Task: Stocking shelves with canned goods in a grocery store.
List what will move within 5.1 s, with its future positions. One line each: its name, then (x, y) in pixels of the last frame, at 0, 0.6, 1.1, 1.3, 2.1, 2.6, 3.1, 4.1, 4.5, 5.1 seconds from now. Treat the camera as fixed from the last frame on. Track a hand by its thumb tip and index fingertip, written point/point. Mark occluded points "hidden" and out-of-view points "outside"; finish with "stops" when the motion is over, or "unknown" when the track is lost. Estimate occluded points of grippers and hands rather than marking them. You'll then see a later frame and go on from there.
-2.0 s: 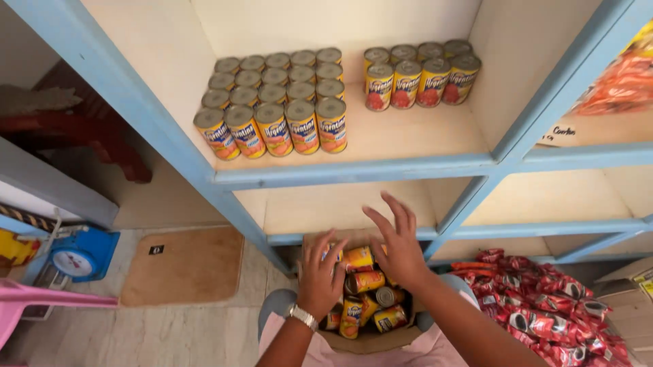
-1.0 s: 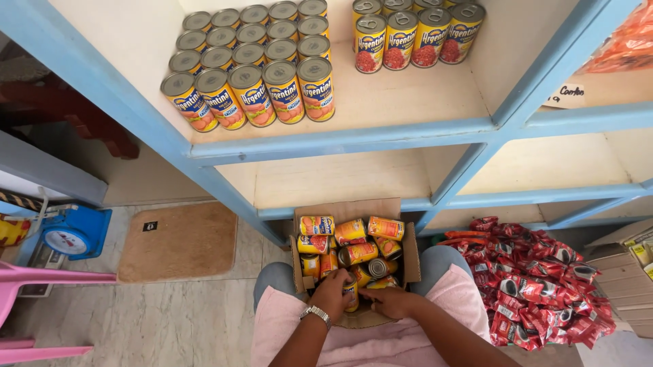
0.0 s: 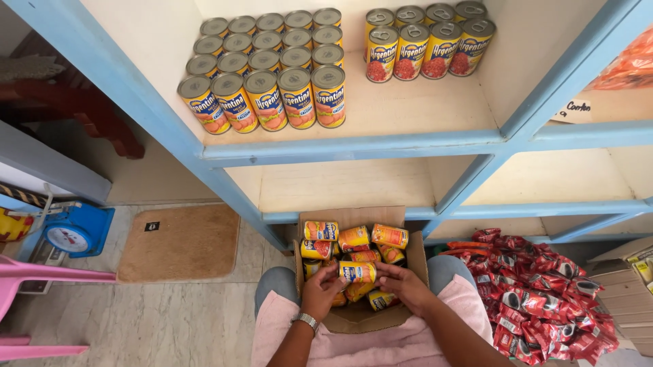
yellow Argentina meat loaf can: (358, 272) (364, 270) (371, 265) (372, 260) (396, 176) (393, 113) (394, 114) (376, 91) (374, 69) (374, 59)
left hand: (344, 278)/(339, 265) (355, 275)/(349, 268) (362, 270)/(357, 267) (363, 266)/(356, 261) (386, 188)/(371, 180) (386, 117)/(374, 111) (387, 113)/(377, 104) (353, 93)/(363, 84) (370, 88)/(364, 65) (364, 84)/(361, 63)
right hand: (380, 280)/(373, 265) (384, 278)/(382, 275) (392, 274)/(389, 274) (393, 271)/(391, 269) (413, 191)/(415, 186) (397, 135)/(405, 132) (397, 132)/(397, 129) (375, 141)/(372, 116) (368, 130)/(365, 102) (366, 126)/(367, 88)

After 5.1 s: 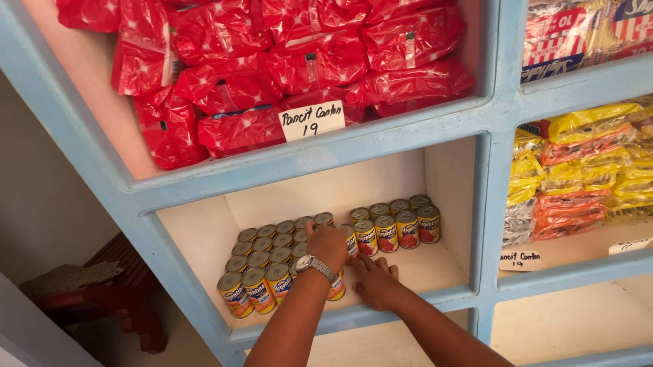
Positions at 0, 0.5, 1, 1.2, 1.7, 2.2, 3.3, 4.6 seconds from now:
yellow Argentina meat loaf can: (348, 243) (349, 244) (350, 246) (349, 246) (348, 248) (349, 243) (346, 234) (341, 227)
left hand: (348, 256)/(344, 242) (347, 240)/(344, 229) (343, 234)/(346, 227) (342, 238)/(347, 226) (344, 247)/(346, 225) (346, 245)/(347, 226) (344, 217)/(344, 219) (340, 251)/(352, 231)
right hand: (356, 288)/(353, 258) (357, 290)/(352, 258) (357, 291)/(353, 260) (356, 292)/(354, 260) (355, 292)/(353, 260) (355, 293)/(353, 258) (345, 273)/(349, 252) (346, 257)/(345, 247)

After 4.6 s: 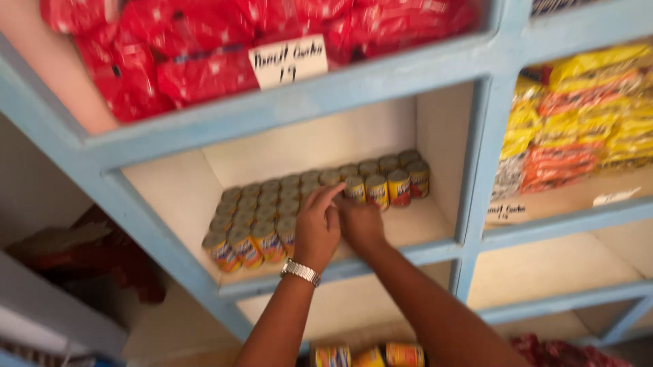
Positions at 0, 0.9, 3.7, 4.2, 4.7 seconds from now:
left hand: (330, 208)/(344, 186) outside unknown
right hand: (338, 212)/(337, 203) outside unknown

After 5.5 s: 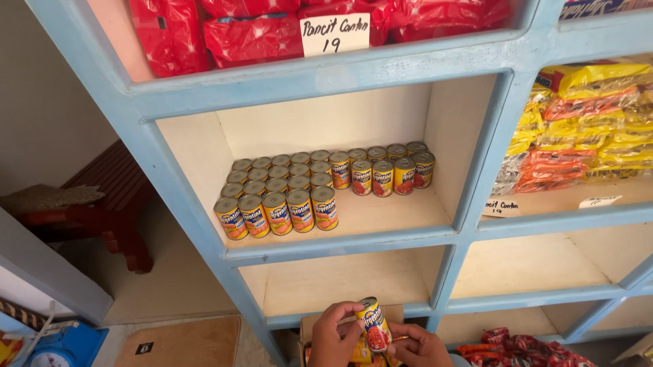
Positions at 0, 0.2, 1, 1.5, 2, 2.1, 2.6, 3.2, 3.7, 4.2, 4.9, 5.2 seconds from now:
Argentina corned beef can with pull tab: (373, 325) (376, 316) (390, 236) (399, 214) (410, 210) (412, 207) (428, 192) (434, 182) (430, 182) (424, 179) stops
left hand: (362, 322)/(361, 308) (363, 314)/(363, 299) (390, 244)/(382, 230) (398, 217)/(391, 206) (413, 211)/(408, 201) (413, 207)/(410, 197) (425, 197)/(421, 189) (430, 186)/(428, 178) (427, 185)/(426, 175) (412, 186)/(409, 177) (406, 199)/(386, 179) (390, 193)/(352, 175)
right hand: (392, 347)/(389, 329) (390, 337)/(389, 319) (403, 265)/(405, 240) (407, 240)/(413, 217) (406, 245)/(422, 214) (405, 244)/(421, 214) (395, 236)/(423, 206) (398, 225)/(420, 201) (395, 221)/(424, 190) (402, 217)/(419, 208) stops

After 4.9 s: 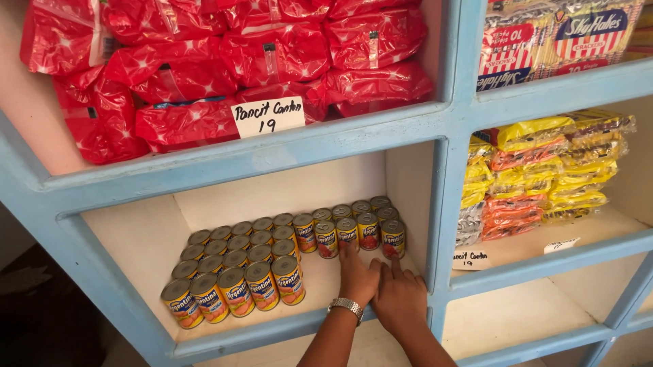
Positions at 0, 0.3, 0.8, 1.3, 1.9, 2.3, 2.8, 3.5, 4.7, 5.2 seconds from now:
left hand: (374, 259)/(353, 240) (357, 256)/(317, 240) (357, 262)/(328, 237) outside outside outside outside outside unknown
right hand: (376, 284)/(385, 264) (373, 281)/(384, 267) (372, 283)/(378, 267) (374, 346)/(379, 308) outside outside outside outside unknown

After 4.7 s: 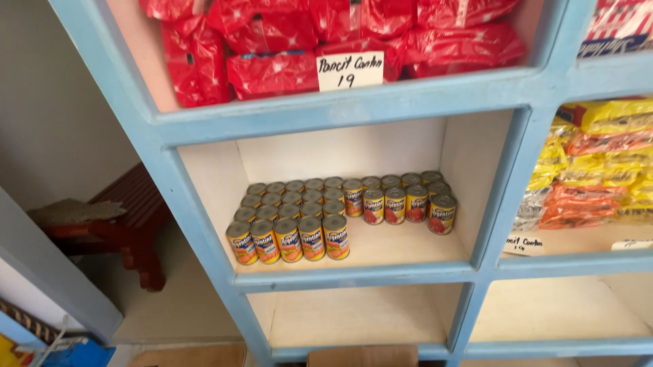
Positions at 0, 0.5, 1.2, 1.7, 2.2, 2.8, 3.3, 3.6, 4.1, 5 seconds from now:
yellow Argentina meat loaf can: hidden hidden (390, 267) (377, 245) (373, 239) (363, 232) (359, 221) (358, 217) (358, 215) (362, 211)

